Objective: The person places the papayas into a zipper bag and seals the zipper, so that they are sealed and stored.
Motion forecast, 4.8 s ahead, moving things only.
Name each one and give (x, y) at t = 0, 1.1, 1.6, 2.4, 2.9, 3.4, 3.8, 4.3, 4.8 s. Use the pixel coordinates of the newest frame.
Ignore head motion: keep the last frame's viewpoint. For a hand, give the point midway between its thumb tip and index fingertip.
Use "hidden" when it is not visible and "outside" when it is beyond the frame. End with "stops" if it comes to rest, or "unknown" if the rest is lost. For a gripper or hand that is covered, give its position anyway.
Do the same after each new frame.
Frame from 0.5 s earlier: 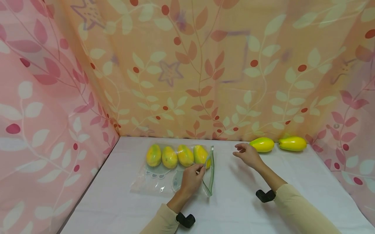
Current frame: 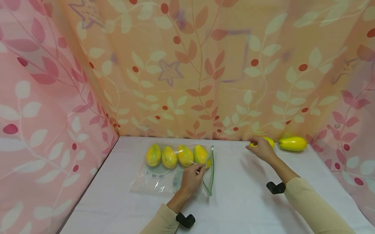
yellow papaya: (264, 143) (261, 145) (260, 147) (262, 147) (262, 147) (260, 149) (261, 150) (259, 153) (254, 156)
right hand: (247, 144) (261, 141) (261, 145) (264, 147) (264, 148) (263, 150) (263, 151) (261, 154) (256, 156)

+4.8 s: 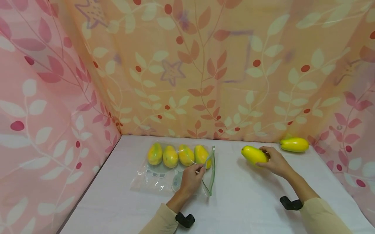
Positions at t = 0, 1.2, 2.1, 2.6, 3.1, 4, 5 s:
yellow papaya: (255, 156) (240, 163) (223, 171) (216, 176) (211, 177) (205, 177) (204, 179)
right hand: (257, 156) (242, 165) (224, 173) (216, 177) (211, 178) (206, 178) (228, 169)

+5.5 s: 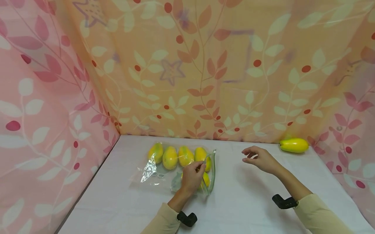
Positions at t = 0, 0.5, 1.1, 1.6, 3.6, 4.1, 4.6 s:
right hand: (243, 157) (257, 147) (264, 143) (274, 140) unknown

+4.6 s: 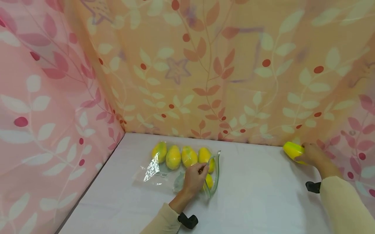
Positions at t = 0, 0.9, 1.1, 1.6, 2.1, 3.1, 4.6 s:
yellow papaya: (206, 181) (206, 181) (206, 181) (206, 181) (206, 181) (206, 181) (186, 175)
yellow papaya: (296, 153) (287, 152) (285, 153) (280, 155) (273, 158) (252, 171) (220, 184)
right hand: (301, 155) (290, 155) (287, 155) (280, 157) (274, 160) (254, 172) (219, 185)

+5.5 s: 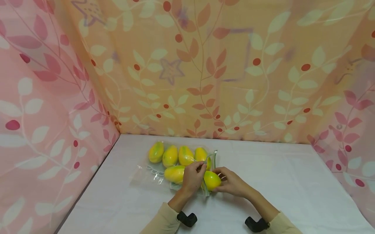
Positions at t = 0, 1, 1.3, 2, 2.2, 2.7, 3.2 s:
yellow papaya: (176, 174) (166, 174) stops
yellow papaya: (209, 180) (194, 176) stops
right hand: (212, 182) (204, 180) (209, 178) (219, 165) (220, 158) (218, 154) (213, 156)

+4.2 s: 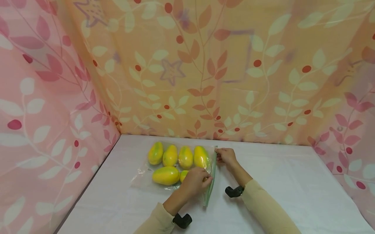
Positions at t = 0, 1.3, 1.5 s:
left hand: (212, 180) (207, 142) (208, 140)

